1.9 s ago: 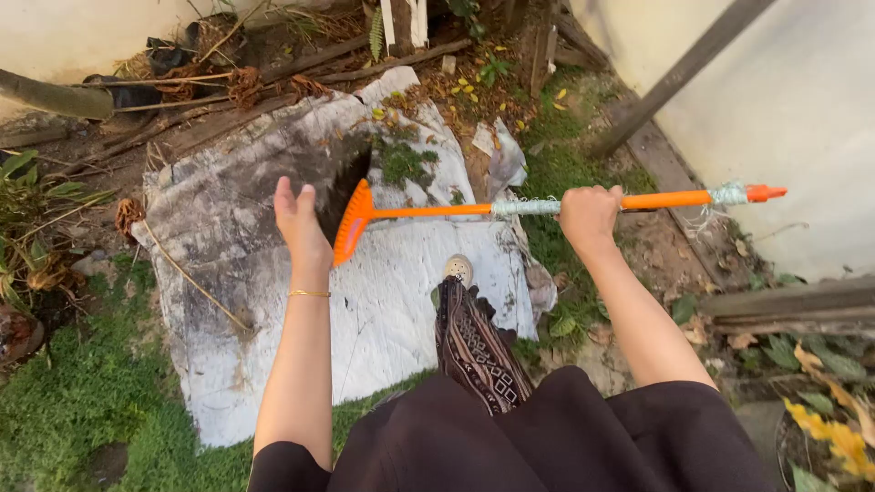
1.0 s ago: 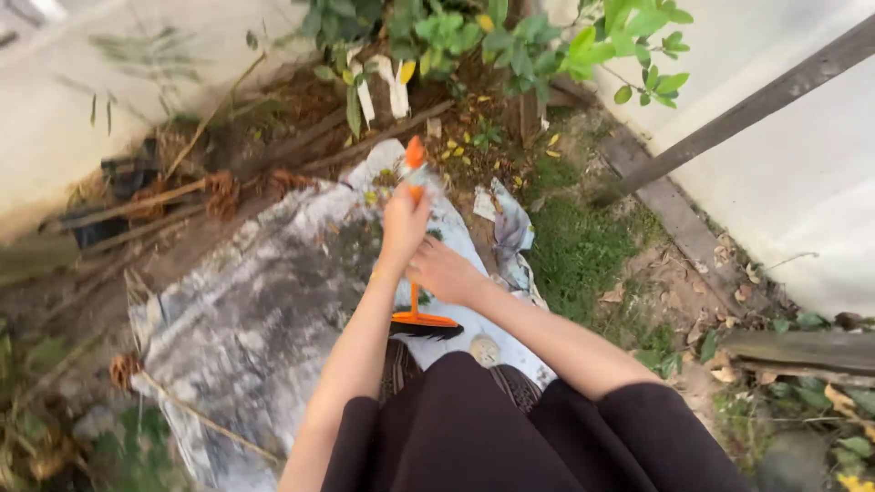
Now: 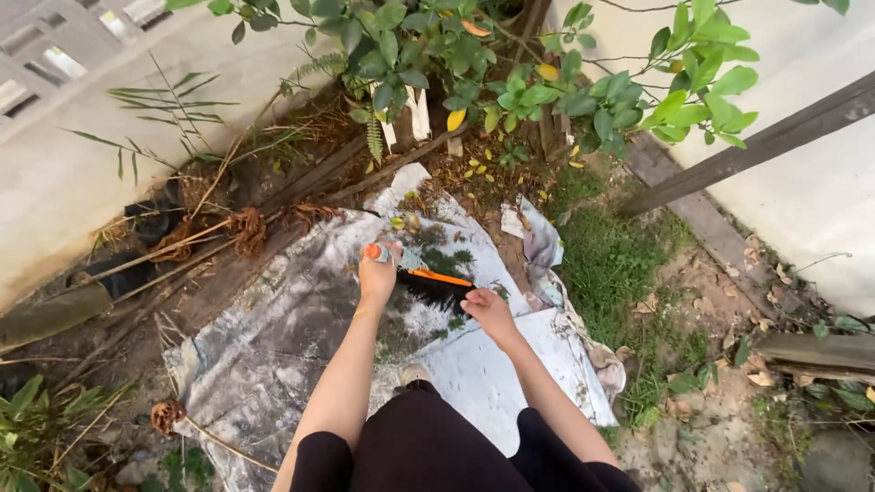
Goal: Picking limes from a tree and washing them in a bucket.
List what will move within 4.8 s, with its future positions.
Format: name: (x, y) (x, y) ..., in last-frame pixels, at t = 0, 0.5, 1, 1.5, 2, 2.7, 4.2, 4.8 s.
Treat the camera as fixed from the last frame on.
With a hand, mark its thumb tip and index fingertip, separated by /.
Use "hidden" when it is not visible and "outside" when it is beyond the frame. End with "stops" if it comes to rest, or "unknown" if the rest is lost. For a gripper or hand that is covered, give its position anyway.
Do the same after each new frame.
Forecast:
orange broom with black bristles: (403, 265) (443, 257) (494, 227) (501, 211) (497, 205) (487, 220) (486, 221) (460, 246)
left hand: (398, 245)/(394, 250) (447, 224)/(434, 225) (492, 198)/(479, 199) (495, 195)/(485, 204) (496, 191)/(488, 196) (484, 198)/(478, 200) (488, 192)/(482, 192) (461, 210)/(450, 223)
right hand: (462, 303)/(466, 297) (602, 228)/(600, 226) (720, 98)/(718, 91) (667, 64)/(666, 62) (679, 43)/(671, 38) (646, 71)/(643, 70) (655, 137)/(654, 138) (551, 203)/(546, 198)

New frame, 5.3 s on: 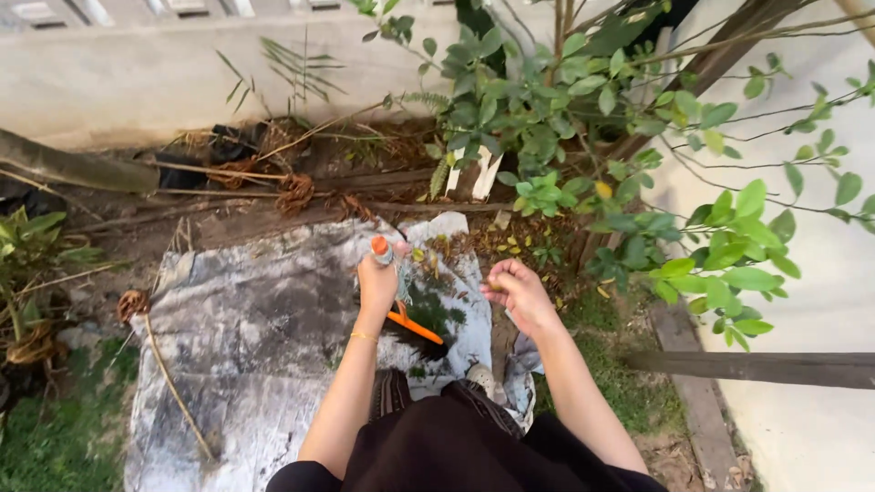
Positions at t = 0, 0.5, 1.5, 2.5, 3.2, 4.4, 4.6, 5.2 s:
orange broom with black bristles: (398, 290) (320, 276) (312, 153) (295, 139) (302, 136) hidden hidden (323, 152)
small green lime: (494, 286) (433, 235) (398, 132) (399, 73) hidden hidden hidden (428, 192)
left hand: (405, 243)/(404, 252) (317, 224)/(323, 235) (316, 118)/(308, 110) (297, 111)/(306, 106) (349, 101)/(334, 52) (387, 113)/(383, 117) (389, 116)/(383, 122) (374, 113)/(360, 57)
right hand: (494, 276)/(493, 274) (437, 224)/(425, 221) (394, 108)/(393, 98) (417, 50)/(412, 35) (396, 120)/(393, 127) (413, 145)/(425, 146) (431, 157)/(435, 159) (432, 174)/(431, 179)

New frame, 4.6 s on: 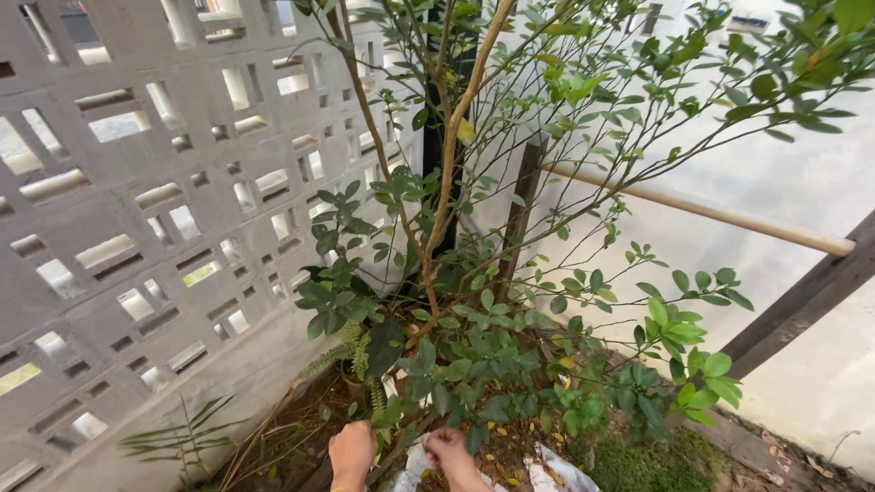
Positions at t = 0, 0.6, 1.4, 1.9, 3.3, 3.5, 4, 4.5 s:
small green lime: hidden (460, 475) outside outside hidden hidden hidden hidden
left hand: (369, 434)/(366, 443) (380, 457)/(332, 416) outside/(417, 482) outside (424, 489)/(423, 466) (423, 479)/(423, 463) (390, 461)/(391, 447) (421, 466)/(421, 463)
right hand: (427, 436)/(432, 434) (450, 455)/(450, 460) outside outside (436, 468)/(440, 470) (432, 473)/(437, 475) (431, 479)/(436, 477) (445, 470)/(444, 472)

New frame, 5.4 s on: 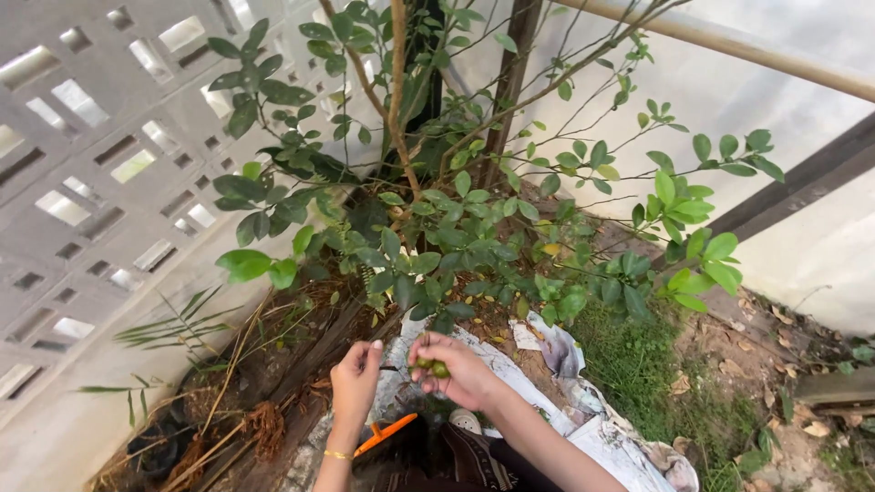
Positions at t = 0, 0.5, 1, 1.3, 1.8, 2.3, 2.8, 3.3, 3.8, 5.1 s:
orange broom with black bristles: (376, 428) (387, 431) (388, 434) (385, 440) (370, 429) (359, 429) (377, 426) (410, 415) (506, 391) (524, 372)
small green lime: (440, 369) (413, 356) (367, 369) (366, 365) (341, 356) (334, 385) (242, 469) (263, 458) (286, 424) (387, 392)
small green lime: (424, 364) (400, 349) (367, 353) (367, 349) (343, 344) (333, 368) (239, 456) (257, 442) (289, 409) (384, 377)
left hand: (378, 345)/(378, 355) (401, 367)/(375, 342) (377, 357)/(360, 348) (375, 355)/(360, 339) (350, 345)/(342, 339) (341, 369)/(339, 362) (247, 453)/(232, 445) (262, 438)/(254, 432) (281, 406)/(281, 399) (369, 364)/(379, 367)
right hand: (419, 350)/(417, 354) (414, 321)/(393, 336) (389, 315)/(355, 344) (377, 331)/(372, 335) (408, 292)/(398, 283) (371, 429)/(365, 411) (417, 405)/(413, 411) (462, 450)/(463, 445) outside (566, 444)/(571, 450)

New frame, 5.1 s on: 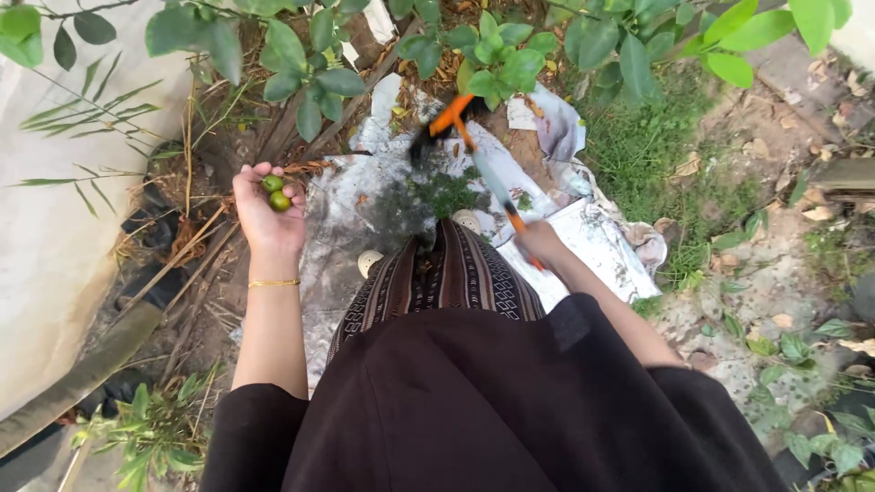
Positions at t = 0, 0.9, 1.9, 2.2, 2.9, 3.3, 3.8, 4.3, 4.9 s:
orange broom with black bristles: (483, 164) (481, 139) (364, 253) (407, 191) (434, 337) (435, 364) (551, 224) (543, 302) (591, 154)
small green lime: (279, 201) (292, 223) (275, 311) (283, 386) (359, 448) outside (393, 486) (421, 415) (475, 379)
small green lime: (272, 183) (283, 208) (260, 304) (268, 383) (347, 447) outside (380, 485) (410, 410) (463, 376)
left hand: (246, 168)/(263, 171) (256, 195)/(272, 198) (232, 306)/(246, 298) (247, 389)/(255, 382) (326, 455)/(336, 447) outside (363, 491)/(371, 483) (389, 412)/(401, 405) (445, 381)/(453, 372)
right hand: (517, 241)/(521, 246) (516, 204)/(522, 211) (458, 258)/(464, 246) (501, 210)/(500, 201) (552, 351)/(548, 335) (513, 360)/(512, 349) (630, 284)/(634, 271) (661, 320)/(657, 300) (704, 189)/(700, 181)

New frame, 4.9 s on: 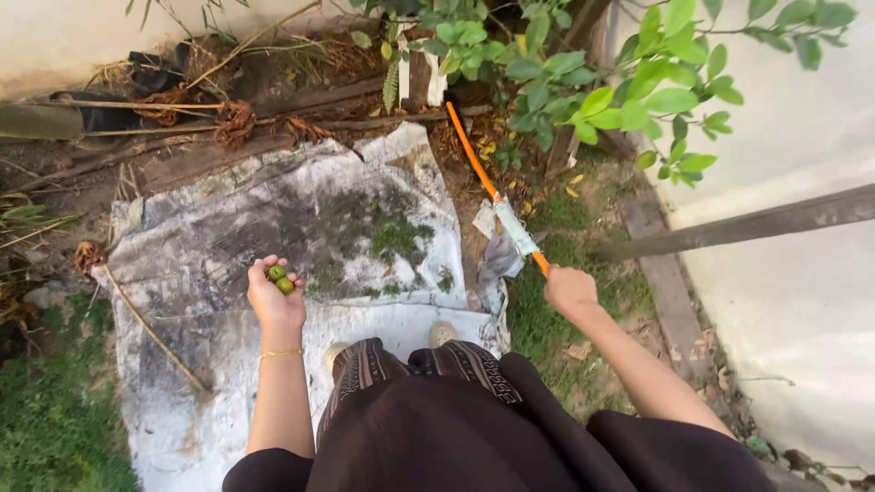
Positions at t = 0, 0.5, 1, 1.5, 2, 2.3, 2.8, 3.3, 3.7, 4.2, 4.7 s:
orange broom with black bristles: (498, 202) (422, 249) (233, 347) outside outside outside outside outside outside outside outside
small green lime: (284, 284) (317, 286) (198, 430) outside outside outside outside outside outside outside hidden
small green lime: (276, 272) (310, 278) (197, 477) outside outside hidden hidden hidden hidden hidden hidden
left hand: (259, 262)/(272, 261) (301, 263)/(301, 261) (177, 424)/(166, 424) outside outside outside outside outside outside outside outside
right hand: (555, 279)/(557, 277) (509, 292)/(508, 286) (340, 333)/(345, 321) (133, 447)/(144, 436) outside outside outside outside outside outside outside

